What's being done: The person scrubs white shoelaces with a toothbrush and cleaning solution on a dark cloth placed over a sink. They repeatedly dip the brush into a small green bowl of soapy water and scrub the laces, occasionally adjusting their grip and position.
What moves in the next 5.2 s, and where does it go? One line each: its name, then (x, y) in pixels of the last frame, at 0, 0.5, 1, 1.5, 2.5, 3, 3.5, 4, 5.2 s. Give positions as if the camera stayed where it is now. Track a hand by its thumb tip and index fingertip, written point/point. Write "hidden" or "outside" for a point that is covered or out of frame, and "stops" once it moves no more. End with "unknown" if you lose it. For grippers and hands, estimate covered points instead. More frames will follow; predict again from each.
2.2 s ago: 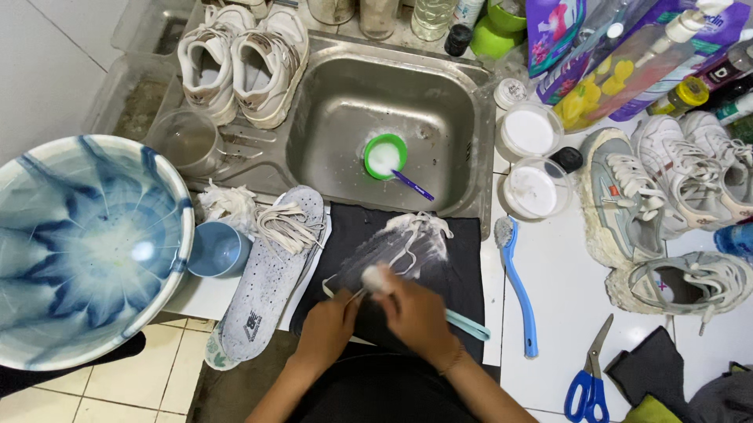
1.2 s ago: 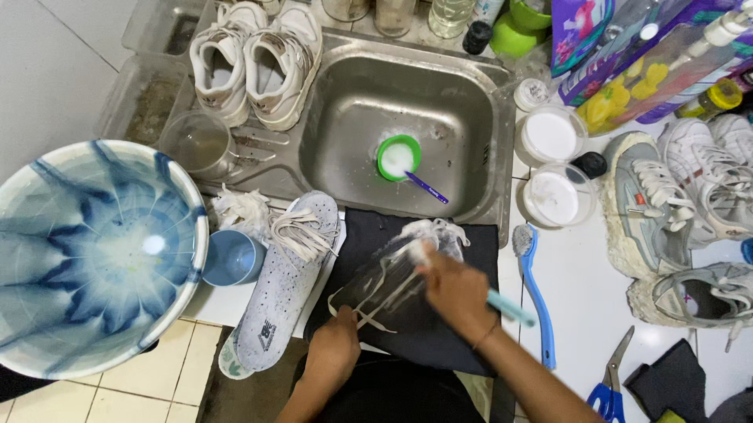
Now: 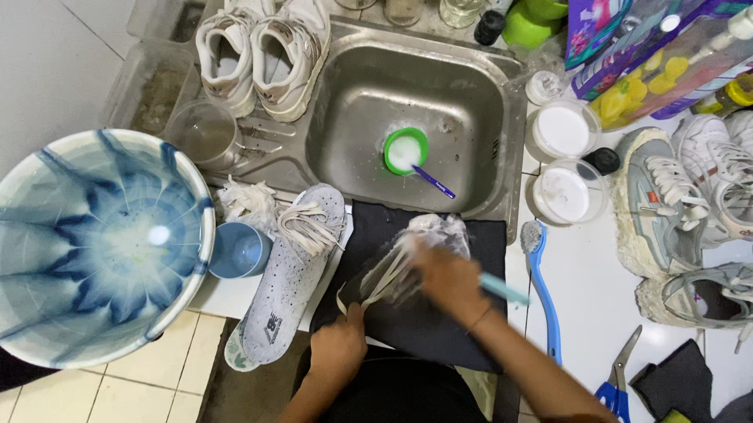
light teal scrubbing brush: (464, 273) (462, 285) (476, 279) (492, 269) (436, 306) (454, 297) (461, 291) (483, 287) (539, 286)
soapy white shoelace: (388, 270) (391, 267) (398, 273) (394, 269) (406, 257) (397, 266) (400, 266) (417, 269) (430, 285)
left hand: (363, 314)/(354, 321) (353, 326)/(358, 323) (360, 323)/(358, 325) (360, 317)/(357, 324) (363, 320)/(356, 321) (364, 320)/(357, 321) (362, 317)/(357, 322) (376, 293)/(368, 321) (387, 312)/(391, 296)
right hand: (421, 263)/(413, 237) (427, 276)/(408, 252) (436, 256)/(429, 246) (441, 247)/(443, 221) (398, 311)/(378, 277) (419, 295)/(402, 279) (425, 281)/(409, 257) (463, 255)/(464, 230) (516, 264)/(524, 244)

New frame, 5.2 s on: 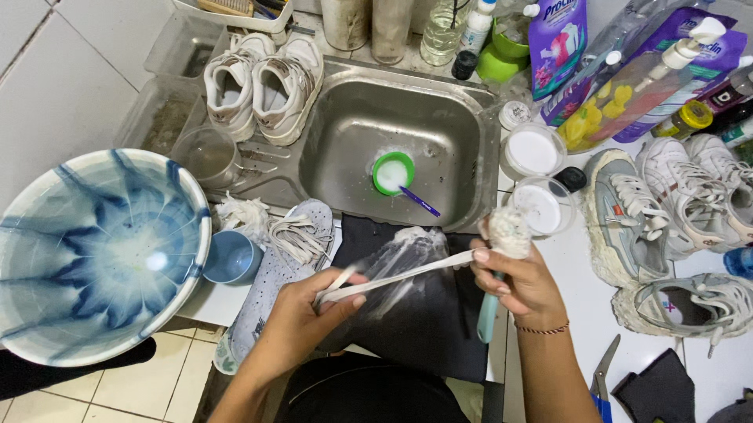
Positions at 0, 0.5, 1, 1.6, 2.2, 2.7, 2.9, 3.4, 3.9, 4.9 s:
light teal scrubbing brush: (497, 276) (469, 288) (465, 287) (451, 298) (405, 318) (414, 326) (481, 298) (475, 296) (445, 296) (505, 289)
soapy white shoelace: (400, 276) (387, 285) (383, 287) (381, 287) (390, 276) (390, 278) (385, 281) (383, 282) (374, 287) (382, 296)
left hand: (361, 300)/(365, 287) (350, 311)/(336, 332) (340, 313)/(338, 329) (339, 315)/(336, 325) (338, 318)/(338, 328) (337, 316)/(337, 330) (338, 313)/(338, 329) (337, 313)/(338, 327) (332, 317)/(338, 330) (335, 321)/(333, 343)
right hand: (476, 257)/(483, 239) (432, 272)/(446, 241) (429, 264)/(426, 246) (410, 272)/(416, 250) (360, 307)/(353, 280) (369, 294)/(358, 313) (437, 272)/(438, 247) (435, 273)/(438, 244) (402, 270)/(411, 259) (481, 257)/(503, 241)

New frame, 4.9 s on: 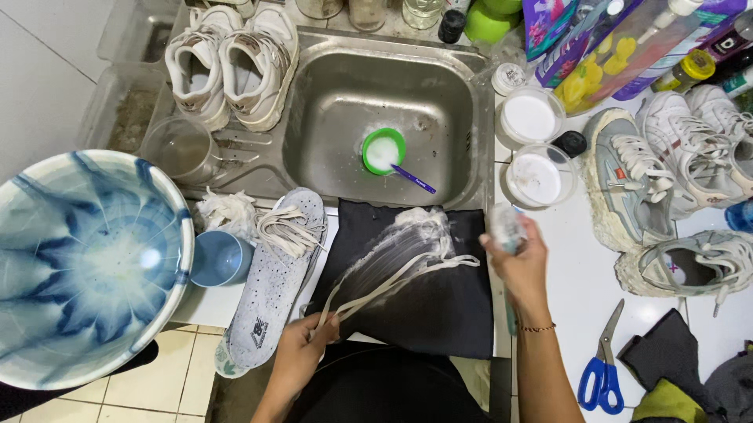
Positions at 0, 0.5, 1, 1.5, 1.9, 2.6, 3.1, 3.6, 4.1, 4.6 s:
light teal scrubbing brush: (509, 268) (472, 276) (499, 253) (416, 318) (463, 291) (438, 306) (482, 279) (484, 273) (503, 267) (444, 301)
soapy white shoelace: (382, 286) (361, 294) (393, 266) (397, 268) (381, 280) (384, 275) (383, 275) (383, 273) (411, 260) (402, 258)
left hand: (335, 316)/(335, 339) (312, 321)/(325, 313) (335, 305)/(335, 289) (334, 326)/(336, 313) (333, 317)/(334, 309) (336, 308)/(334, 307) (335, 311)/(333, 309) (335, 313)/(334, 308) (386, 282)/(375, 269) (358, 302)/(346, 300)
right hand: (483, 237)/(505, 218) (443, 278)/(426, 252) (467, 231)/(481, 214) (359, 312)/(361, 279) (422, 269)/(418, 237) (390, 282)/(389, 282) (433, 250)/(442, 222) (438, 249)/(445, 219) (495, 218)/(495, 216) (395, 284)/(397, 252)

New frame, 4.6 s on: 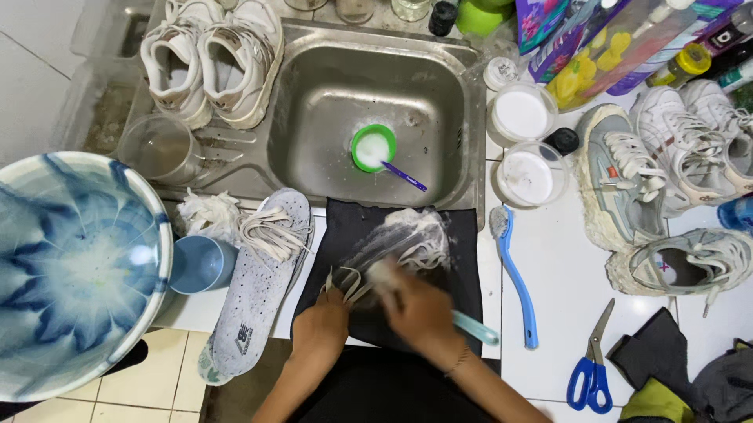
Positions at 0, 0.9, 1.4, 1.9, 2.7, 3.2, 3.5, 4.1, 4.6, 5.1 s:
light teal scrubbing brush: (433, 307) (437, 300) (415, 320) (422, 311) (409, 314) (418, 315) (491, 266) (491, 258) (426, 240) (458, 218)
soapy white shoelace: (392, 260) (367, 275) (375, 271) (378, 269) (376, 275) (378, 271) (369, 269) (363, 268) (358, 279) (364, 279)
left hand: (347, 305)/(335, 303) (339, 303)/(333, 311) (337, 302)/(332, 309) (339, 303)/(331, 307) (336, 306)/(331, 307) (335, 307)/(330, 305) (335, 308)/(329, 304) (336, 306)/(330, 305) (348, 324)/(330, 302) (324, 321)/(334, 342)
right hand: (384, 289)/(385, 256) (394, 280)/(386, 254) (359, 304)/(358, 274) (376, 302)/(375, 272) (350, 304)/(356, 271) (359, 306)/(355, 281) (433, 248)/(441, 232) (451, 220)/(459, 203) (402, 243)/(383, 223) (428, 235)/(416, 220)

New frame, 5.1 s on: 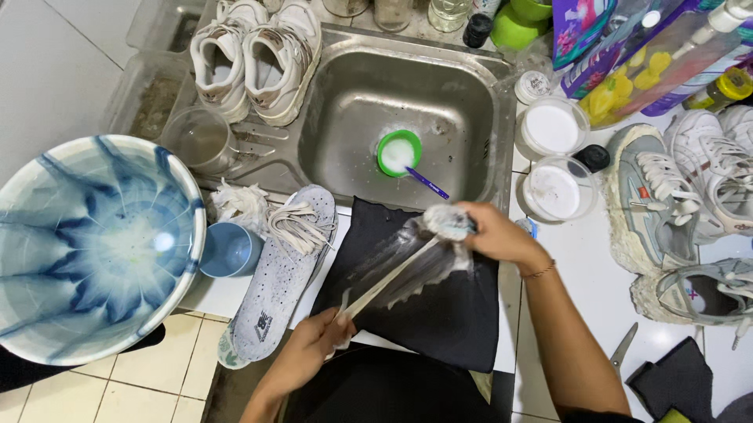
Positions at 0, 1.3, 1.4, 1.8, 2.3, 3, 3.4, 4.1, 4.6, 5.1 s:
light teal scrubbing brush: (482, 226) (435, 297) (415, 315) (419, 313) (423, 311) (485, 285) (465, 296) (509, 240) (460, 261) (496, 283)
soapy white shoelace: (386, 278) (391, 261) (393, 262) (393, 262) (369, 279) (387, 279) (382, 280) (386, 275) (380, 279) (389, 281)
left hand: (345, 315)/(352, 337) (339, 310)/(343, 330) (339, 324)/(342, 326) (337, 312)/(341, 328) (340, 310)/(343, 330) (339, 310)/(341, 330) (339, 310)/(343, 330) (337, 313)/(342, 333) (341, 315)/(336, 347) (350, 319)/(347, 313)
right hand: (451, 240)/(441, 225) (386, 285)/(380, 281) (360, 313)/(356, 288) (367, 310)/(358, 284) (372, 299)/(360, 282) (443, 263)/(440, 238) (427, 276)/(425, 262) (495, 224)/(490, 215) (430, 238)/(441, 230) (444, 253)/(470, 230)

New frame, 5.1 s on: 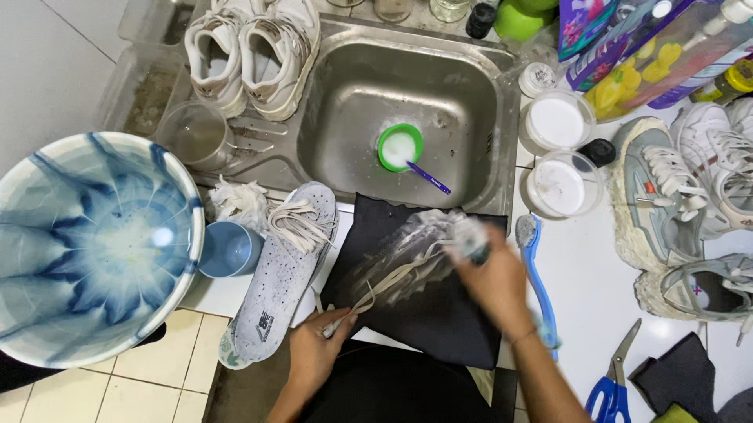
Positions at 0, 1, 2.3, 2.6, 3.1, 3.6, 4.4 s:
light teal scrubbing brush: (501, 282) (484, 295) (492, 276) (416, 315) (437, 322) (466, 308) (439, 323)
left hand: (353, 318)/(350, 311) (346, 320)/(348, 322) (343, 320)/(343, 319) (343, 319)/(344, 317) (344, 318)/(345, 317) (343, 321)/(344, 318) (335, 333)/(335, 331)
right hand: (448, 251)/(475, 228) (444, 268)/(445, 283) (449, 255)/(446, 225) (367, 310)/(358, 285) (386, 312)/(377, 284) (432, 296)/(409, 264) (407, 315)/(398, 275)

